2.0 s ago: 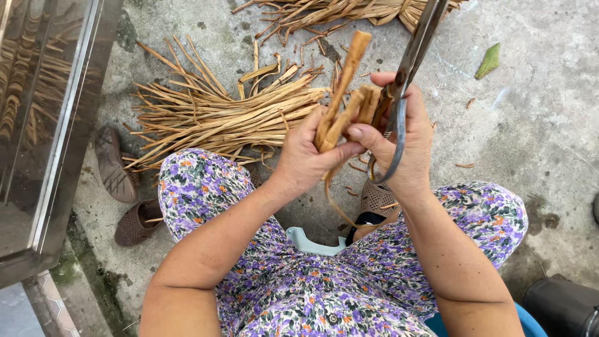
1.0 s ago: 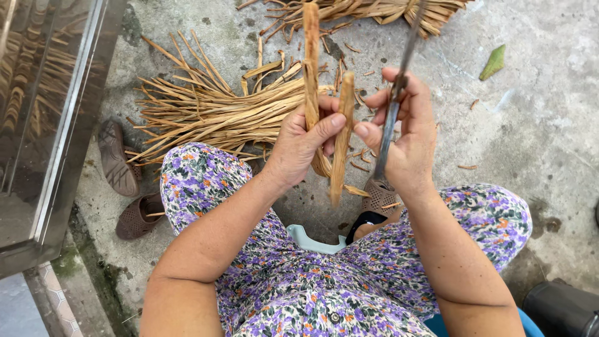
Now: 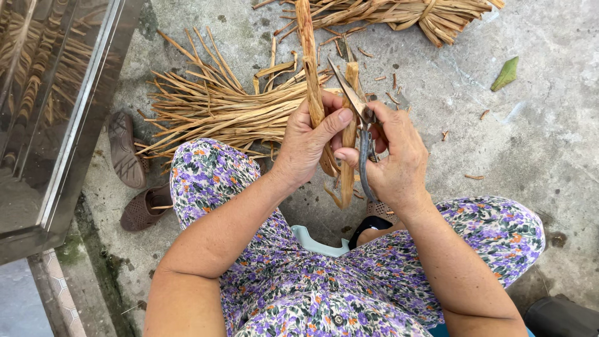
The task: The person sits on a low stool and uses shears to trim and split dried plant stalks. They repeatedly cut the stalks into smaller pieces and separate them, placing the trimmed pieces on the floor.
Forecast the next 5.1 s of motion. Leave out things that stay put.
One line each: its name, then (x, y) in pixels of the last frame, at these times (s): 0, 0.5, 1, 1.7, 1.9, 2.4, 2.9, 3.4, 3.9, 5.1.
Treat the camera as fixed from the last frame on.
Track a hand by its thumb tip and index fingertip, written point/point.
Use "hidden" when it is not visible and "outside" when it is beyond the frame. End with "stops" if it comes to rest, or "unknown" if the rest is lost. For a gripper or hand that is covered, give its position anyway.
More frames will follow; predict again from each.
metal shears: (366, 115) (384, 112) (393, 118) (415, 109) (405, 110) (400, 110) (358, 119) (359, 122) (356, 122) (407, 109)
small bunch of dried stalks: (330, 117) (338, 124) (349, 122) (347, 136) (349, 137) (333, 128) (320, 121) (319, 122) (318, 121) (358, 135)
left hand: (344, 114)/(342, 109) (352, 124)/(352, 119) (365, 131)/(362, 115) (363, 145)/(364, 126) (364, 151)/(364, 141) (350, 124)/(355, 118) (339, 114)/(339, 112) (335, 114)/(338, 111) (333, 112)/(339, 111) (372, 157)/(363, 140)
right hand: (332, 156)/(369, 106) (351, 140)/(374, 108) (354, 143)/(380, 108) (370, 134)/(396, 106) (365, 139)/(394, 105) (358, 140)/(390, 100) (329, 154)/(360, 109) (333, 150)/(351, 116) (328, 156)/(354, 117) (361, 130)/(391, 104)

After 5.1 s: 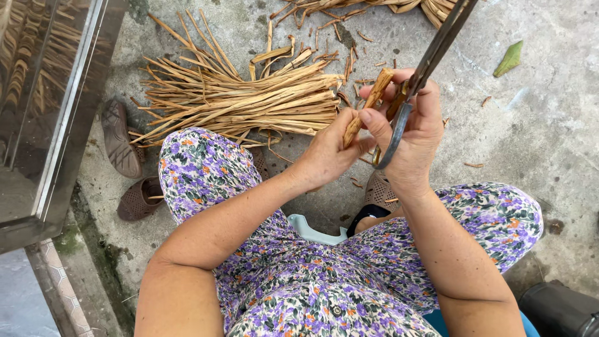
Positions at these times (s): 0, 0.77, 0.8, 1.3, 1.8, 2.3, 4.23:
metal shears: (411, 89) (448, 77) (446, 77) (418, 85) (356, 99) (353, 105) hidden
small bunch of dried stalks: (358, 120) (346, 128) (344, 128) (341, 116) (321, 107) (320, 109) hidden
left hand: (374, 142)/(364, 126) (340, 99)/(344, 108) (337, 93)/(341, 104) (354, 113)/(356, 95) (328, 90)/(331, 82) (326, 92)/(330, 85) (312, 86)/(302, 67)
right hand: (362, 113)/(393, 84) (383, 105)/(418, 73) (381, 105)/(416, 75) (368, 112)/(397, 78) (324, 137)/(358, 88) (323, 139)/(353, 95) unknown

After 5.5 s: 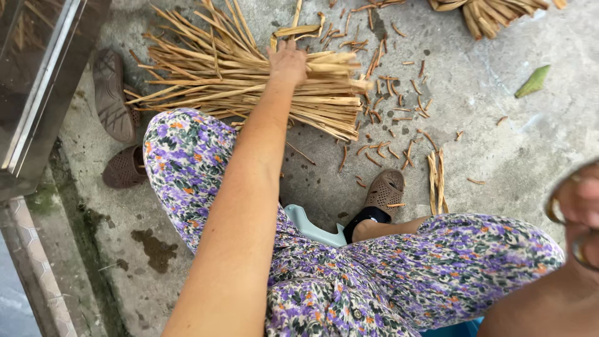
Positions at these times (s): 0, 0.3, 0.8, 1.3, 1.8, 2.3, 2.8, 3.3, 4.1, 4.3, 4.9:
metal shears: (576, 211) (552, 93) (523, 77) (530, 95) (544, 104) (538, 116) (521, 116) (440, 115) (429, 120) (429, 122) (424, 122)
small bunch of dried stalks: (314, 66) (321, 25) (358, 9) (428, 113) (431, 115) (428, 115) (418, 117) (387, 96) (384, 102) (384, 103) (381, 100)
left hand: (303, 67)/(303, 52) (307, 48)/(310, 24) (372, 33)/(378, 11) (424, 127)/(438, 125) (431, 138)/(437, 116) (432, 142)/(433, 113) (430, 137)/(431, 114) (400, 95)/(403, 86) (405, 104)/(399, 98) (405, 106)/(398, 99) (398, 101)/(398, 90)
right hand: (581, 195)/(583, 189) (516, 110)/(525, 89) (485, 97)/(498, 75) (472, 113)/(511, 79) (470, 119)/(523, 92) (470, 131)/(519, 96) (455, 127)/(507, 103) (390, 152)/(454, 97) (382, 154)/(434, 106) (386, 155)/(428, 112) (386, 154)/(421, 112)

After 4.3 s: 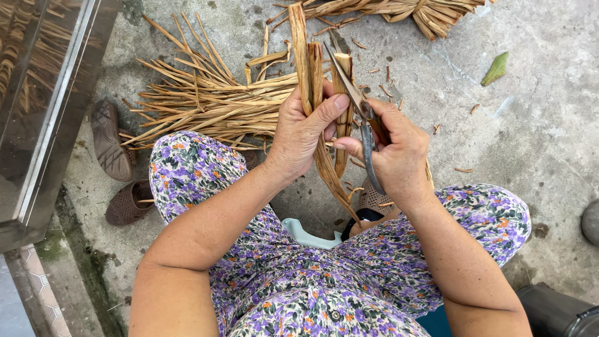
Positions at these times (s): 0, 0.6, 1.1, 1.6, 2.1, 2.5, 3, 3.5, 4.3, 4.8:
metal shears: (364, 110) (361, 112) (355, 112) (355, 114) (359, 112) (397, 95) (385, 93) (406, 100) (428, 85) (357, 102)
small bunch of dried stalks: (323, 101) (319, 99) (313, 98) (314, 100) (321, 100) (323, 106) (333, 108) (354, 113) (344, 114) (313, 102)
left hand: (339, 100)/(334, 96) (332, 97)/(333, 89) (325, 92)/(326, 85) (329, 96)/(329, 90) (337, 99)/(336, 97) (339, 102)/(342, 98) (346, 104)/(361, 90) (369, 129)/(362, 82) (360, 124)/(361, 107) (330, 94)/(327, 88)
right hand: (335, 146)/(363, 103) (335, 145)/(359, 105) (326, 150)/(358, 102) (325, 149)/(357, 107) (330, 145)/(352, 111) (353, 124)/(372, 96) (355, 116)/(371, 90) (361, 119)/(388, 93) (379, 104)/(400, 79) (330, 143)/(361, 90)

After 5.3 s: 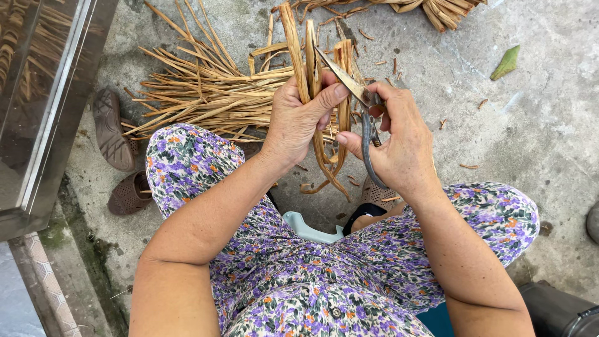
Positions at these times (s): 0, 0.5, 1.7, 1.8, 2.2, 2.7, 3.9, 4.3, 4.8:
metal shears: (367, 96) (368, 100) (407, 84) (420, 81) (394, 96) (367, 100) (385, 82) (361, 86) (402, 85)
small bunch of dried stalks: (320, 94) (319, 94) (360, 101) (362, 102) (338, 97) (325, 94) (344, 95) (339, 89) (356, 106)
left hand: (340, 90)/(334, 86) (342, 91)/(335, 86) (377, 133)/(363, 67) (378, 129)/(365, 73) (357, 102)/(357, 87) (342, 92)/(339, 87) (344, 90)/(352, 68) (347, 88)/(356, 80) (369, 112)/(373, 85)
right hand: (338, 141)/(371, 87) (341, 134)/(367, 97) (365, 110)/(387, 80) (373, 107)/(395, 76) (355, 118)/(382, 85) (335, 139)/(370, 87) (350, 108)/(369, 79) (342, 110)/(359, 78) (365, 107)/(397, 76)

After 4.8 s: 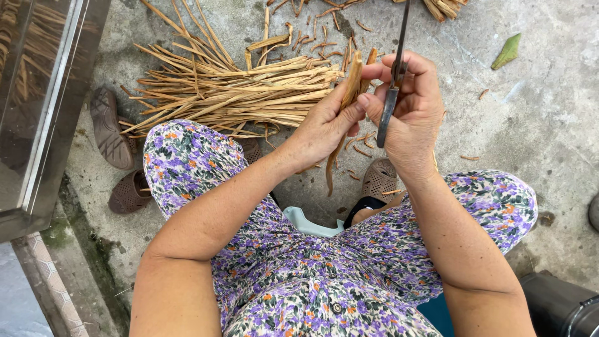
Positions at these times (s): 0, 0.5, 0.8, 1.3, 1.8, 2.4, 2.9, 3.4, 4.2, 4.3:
metal shears: (396, 73) (429, 56) (427, 58) (404, 67) (365, 85) (359, 88) (360, 89) (359, 87) (371, 79) (375, 75)
small bunch of dried stalks: (351, 96) (348, 108) (349, 107) (338, 104) (316, 89) (314, 86) (317, 87) (318, 89) (325, 98) (324, 98)
left hand: (364, 102)/(368, 75) (358, 108)/(368, 87) (361, 114)/(365, 106) (350, 99)/(351, 93) (323, 76)/(329, 70) (321, 74)/(329, 78) (325, 76)/(333, 76) (329, 80)/(335, 78) (340, 93)/(343, 87) (340, 93)/(343, 87)
right hand: (359, 97)/(390, 64) (385, 84)/(409, 57) (384, 84)/(411, 56) (368, 96)/(390, 68) (342, 124)/(374, 73) (336, 125)/(369, 77) (335, 125)/(367, 79) (333, 125)/(366, 82) (345, 112)/(361, 77) (345, 111)/(361, 76)

